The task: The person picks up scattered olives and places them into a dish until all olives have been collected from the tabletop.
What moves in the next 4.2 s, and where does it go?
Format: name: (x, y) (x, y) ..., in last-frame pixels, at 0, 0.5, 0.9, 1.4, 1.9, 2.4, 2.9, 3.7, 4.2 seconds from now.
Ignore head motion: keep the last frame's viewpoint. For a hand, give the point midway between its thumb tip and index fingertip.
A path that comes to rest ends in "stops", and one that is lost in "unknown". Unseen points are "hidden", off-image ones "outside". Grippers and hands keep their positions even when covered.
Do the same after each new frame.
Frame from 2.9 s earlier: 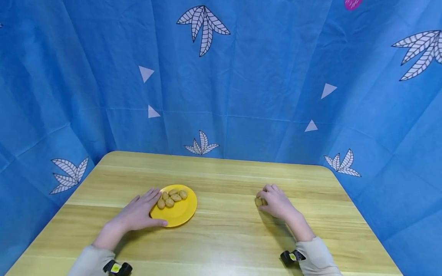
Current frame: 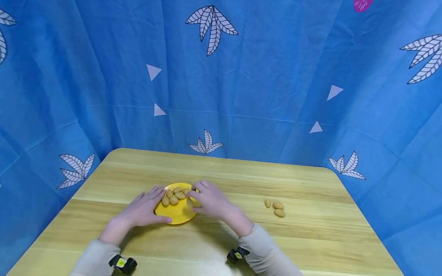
yellow-brown olive: (190, 203) (180, 206) (177, 208) (174, 209) stops
right hand: (190, 203) (181, 206) (178, 208) (175, 207) (173, 208) (170, 208) (172, 207) (205, 200) (228, 197)

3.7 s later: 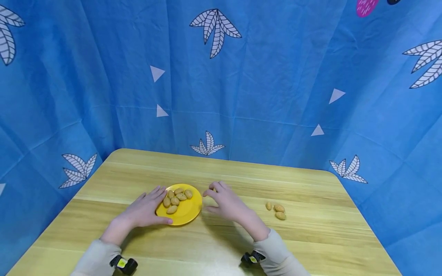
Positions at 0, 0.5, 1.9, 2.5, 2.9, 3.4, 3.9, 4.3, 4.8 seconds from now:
small yellow-brown olive: (269, 205) (269, 205) hidden (269, 204) (268, 204) (270, 206) (267, 203) (264, 199) (256, 199)
right hand: (206, 201) (229, 199) (270, 202) (270, 204) (268, 204) (269, 205) (267, 202) (263, 200) (256, 200)

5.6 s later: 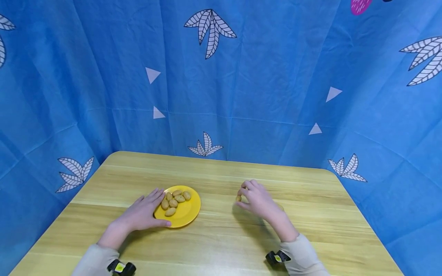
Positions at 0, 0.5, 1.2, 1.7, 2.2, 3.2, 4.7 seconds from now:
small yellow-brown olive: (239, 199) (228, 200) (211, 204) (198, 205) (187, 205) (181, 205) (180, 207)
right hand: (239, 200) (228, 202) (212, 206) (198, 208) (188, 208) (183, 206) (186, 203)

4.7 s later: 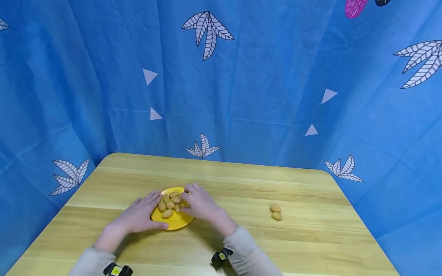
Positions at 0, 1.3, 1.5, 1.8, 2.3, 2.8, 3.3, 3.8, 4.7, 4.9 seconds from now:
right hand: (183, 205) (228, 202) (237, 202) (248, 202) (267, 207) (278, 217) (279, 220) (278, 220) (279, 215) (276, 214)

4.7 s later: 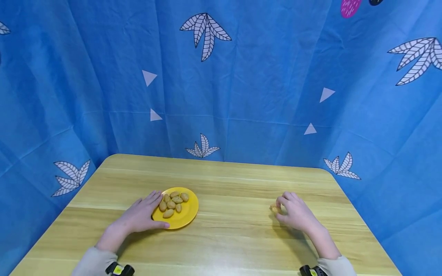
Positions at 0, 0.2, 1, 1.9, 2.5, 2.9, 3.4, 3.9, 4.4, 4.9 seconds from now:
yellow-brown olive: (276, 212) (274, 209) (257, 212) (233, 205) (218, 203) (209, 203) (197, 204) (191, 204) (188, 205) (186, 205)
right hand: (279, 211) (277, 210) (259, 212) (235, 205) (221, 202) (212, 203) (200, 203) (193, 204) stops

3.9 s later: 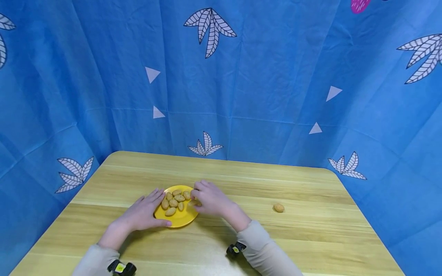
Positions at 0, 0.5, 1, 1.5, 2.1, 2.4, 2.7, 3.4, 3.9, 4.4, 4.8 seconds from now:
right hand: (195, 203) (194, 203) (193, 203) (191, 201) (191, 202) (197, 202) (204, 204) (240, 202) (268, 204) (281, 204) (284, 206)

